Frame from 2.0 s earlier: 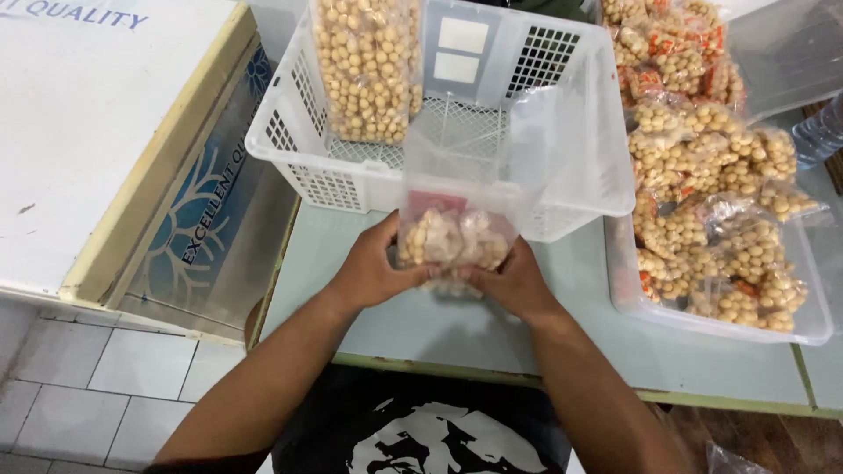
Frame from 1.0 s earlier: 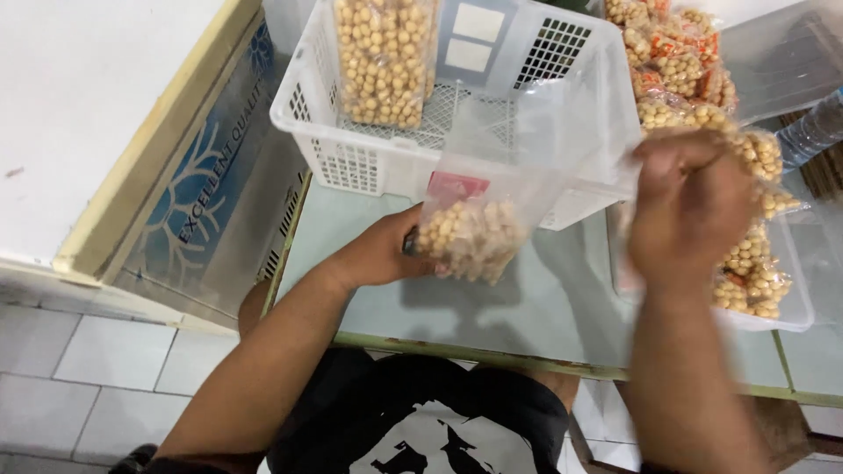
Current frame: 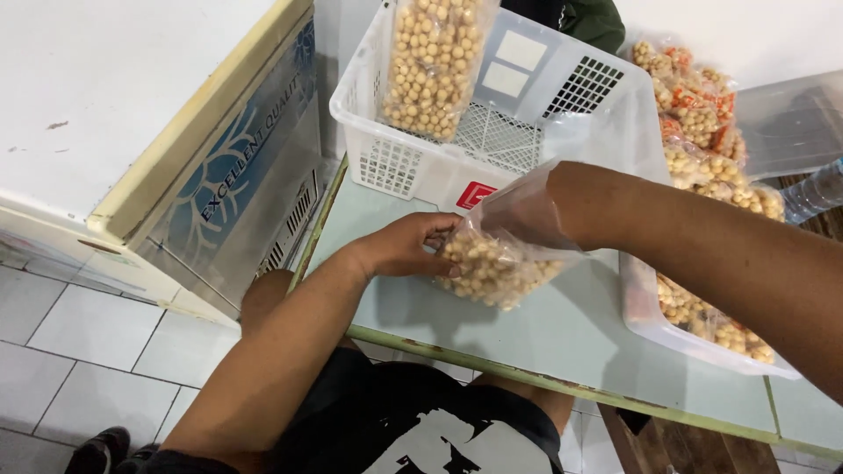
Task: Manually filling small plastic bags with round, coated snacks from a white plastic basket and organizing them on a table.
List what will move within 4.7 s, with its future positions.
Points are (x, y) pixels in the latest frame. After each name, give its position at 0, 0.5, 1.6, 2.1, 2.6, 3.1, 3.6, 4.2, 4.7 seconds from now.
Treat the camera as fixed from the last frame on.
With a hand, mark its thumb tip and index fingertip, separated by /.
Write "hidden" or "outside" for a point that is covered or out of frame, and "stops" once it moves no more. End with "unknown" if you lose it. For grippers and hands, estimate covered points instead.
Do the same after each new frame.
large clear plastic bag of snack packets: (507, 246) (511, 258) (514, 230) (517, 239) (507, 238) (505, 238) (503, 241) (506, 250) (505, 251)
small packet of round snacks: hidden hidden (476, 231) (512, 226) (519, 202) (491, 224) (476, 221) stops
left hand: (460, 277)/(480, 234) (463, 279)/(489, 244) (461, 279)/(482, 218) (468, 230)/(475, 231) (460, 219)/(464, 221) (465, 228)/(481, 213) (457, 238)/(481, 223) (465, 264)/(480, 217) (463, 247)/(484, 218)
right hand: (506, 236)/(488, 221) (512, 256)/(486, 248) (545, 237)/(511, 225) (539, 219)/(529, 208) (554, 220)/(550, 246) (527, 240)/(520, 252) (492, 207)/(518, 242) (505, 261)/(506, 259) (546, 245)/(497, 229)

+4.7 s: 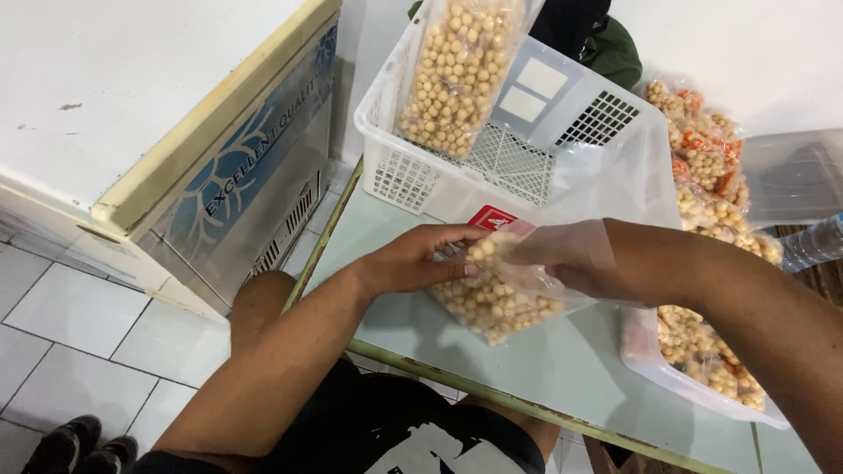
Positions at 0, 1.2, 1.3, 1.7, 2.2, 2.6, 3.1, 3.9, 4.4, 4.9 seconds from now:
large clear plastic bag of snack packets: (516, 276) (511, 280) (510, 279) (512, 282) (514, 282) (506, 281) (506, 274) (544, 266) (522, 257) (528, 260)
left hand: (475, 270)/(497, 241) (487, 264)/(505, 227) (489, 261)/(509, 227) (484, 259)/(504, 237) (486, 254)/(504, 240) (489, 239)/(500, 243) (477, 228)/(490, 229) (493, 314)/(490, 249) (503, 320)/(502, 255) (510, 323)/(515, 249)
right hand: (559, 275)/(509, 253) (540, 287)/(510, 289) (535, 287)/(505, 288) (564, 277)/(519, 285) (541, 273)/(500, 271) (533, 280)/(504, 290) (546, 280)/(512, 297) (676, 243)/(673, 247) (489, 313)/(512, 276) (521, 298)/(538, 258)

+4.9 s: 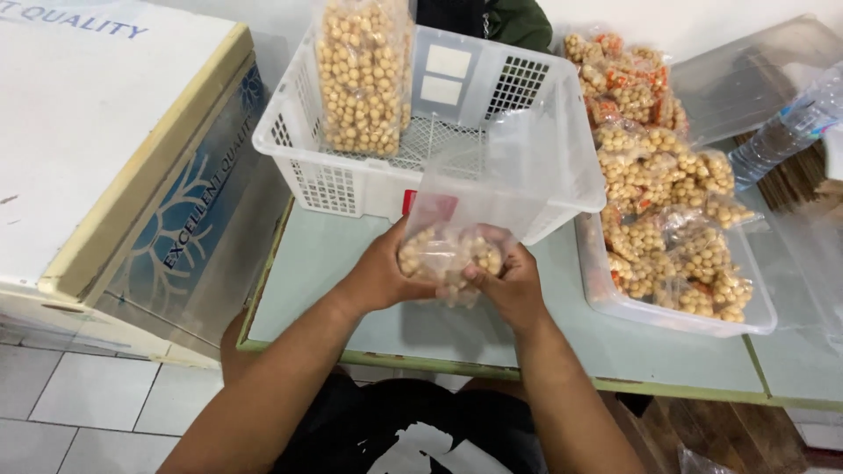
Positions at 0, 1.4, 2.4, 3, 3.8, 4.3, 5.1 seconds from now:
large clear plastic bag of snack packets: (457, 234) (445, 218) (450, 220) (448, 221) stops
small packet of round snacks: (726, 211) hidden (758, 167) (495, 132) (432, 237) (397, 242) (404, 240)
left hand: (449, 297)/(441, 227) (437, 266)/(423, 219) (433, 265)/(423, 217) (434, 277)/(422, 219) (442, 283)/(428, 229) (449, 285)/(428, 220) (448, 289)/(430, 218)
right hand: (461, 272)/(473, 230) (686, 210)/(674, 195) (786, 178)/(768, 176) (523, 40)/(521, 67) (481, 191)/(478, 211) (425, 209)/(428, 223) (449, 198)/(441, 230)

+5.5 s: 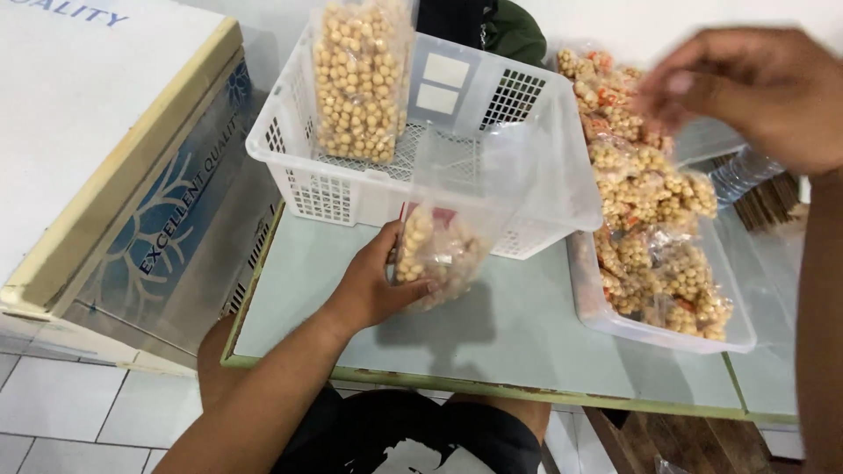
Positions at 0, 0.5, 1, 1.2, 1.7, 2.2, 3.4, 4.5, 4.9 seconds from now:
small packet of round snacks: hidden hidden (688, 141) (678, 122) (486, 150) (452, 236) (425, 245) hidden hidden
left hand: (437, 288)/(421, 235) (434, 279)/(420, 229) (437, 282)/(427, 233) (440, 283)/(427, 237) (437, 288)/(427, 230) (447, 287)/(424, 215) (449, 292)/(426, 206) (436, 287)/(419, 216) (436, 290)/(421, 220)
right hand: (664, 82)/(643, 93) (623, 183)/(620, 170) (717, 106)/(717, 116) (717, 59)/(724, 70) (512, 117)/(519, 121) (477, 191)/(486, 221) (472, 223)/(464, 232) (606, 161)/(608, 154) (634, 157)/(640, 149)

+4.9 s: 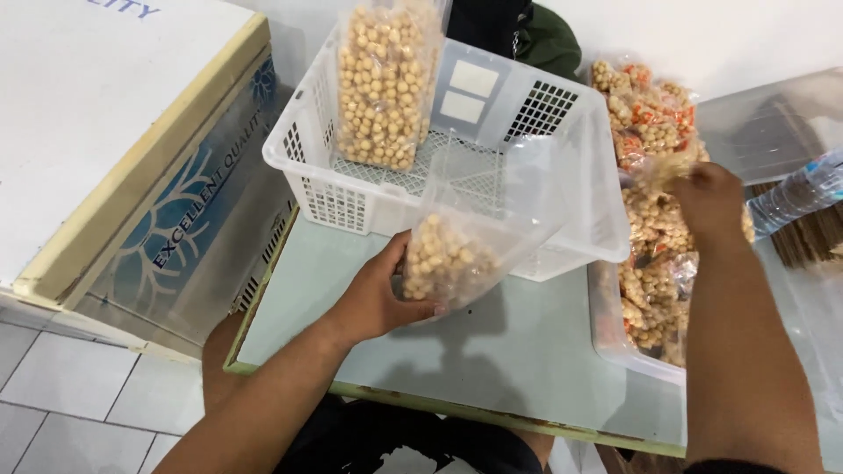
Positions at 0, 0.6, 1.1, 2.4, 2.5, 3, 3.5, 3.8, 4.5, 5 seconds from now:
large clear plastic bag of snack packets: (461, 244) (462, 245) (461, 252) (455, 272) (461, 269) (465, 278) (460, 272) (442, 270) (435, 270) (423, 272)
small packet of round snacks: (669, 171) (748, 116) (511, 222) (490, 250) (499, 251) hidden hidden hidden hidden hidden
left hand: (444, 314)/(434, 237) (443, 313)/(436, 236) (443, 315)/(438, 240) (497, 200)/(505, 204) (521, 173)/(507, 194) (452, 210)/(446, 238) (465, 232)/(468, 237) (437, 240)/(430, 230) (441, 224)/(439, 223) (438, 230)/(438, 232)
right hand: (665, 181)/(672, 174) (719, 123)/(755, 108) (530, 210)/(543, 203) (519, 207)/(536, 227) (527, 216)/(503, 219) (568, 189)/(542, 213) (493, 294)/(520, 252) (458, 301)/(474, 253) (442, 315)/(469, 259) (437, 320)/(459, 263)

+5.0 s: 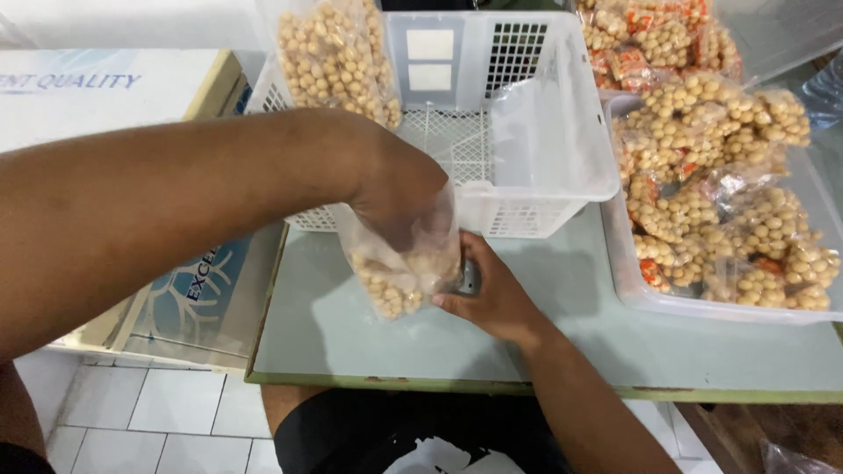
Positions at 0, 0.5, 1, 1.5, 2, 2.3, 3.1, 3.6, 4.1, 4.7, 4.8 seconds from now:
large clear plastic bag of snack packets: (402, 257) (408, 256) (426, 260) (428, 262) (431, 246) (431, 247) (433, 246) (439, 241) (426, 224) (341, 339) (341, 339)
small packet of round snacks: (784, 117) (784, 117) (784, 117) (784, 117) (784, 117) (784, 117) (784, 117) (784, 117) (726, 149) (626, 203) (572, 276)
left hand: (398, 212)/(404, 214) (412, 234)/(417, 240) (438, 267)/(425, 258) (464, 250)/(446, 248) (444, 158)/(463, 155) (384, 283)/(341, 188) (438, 283)/(417, 220) (447, 308)/(405, 220) (397, 264)/(361, 200) (423, 223)/(472, 161) (484, 251)/(543, 136)
right hand: (430, 301)/(448, 239) (426, 296)/(432, 248) (454, 296)/(446, 250) (455, 304)/(449, 254) (447, 301)/(441, 248) (462, 315)/(467, 250) (470, 289)/(480, 216) (586, 205)/(595, 177) (766, 91)/(752, 96) (678, 115)/(688, 125) (588, 178)/(592, 193)

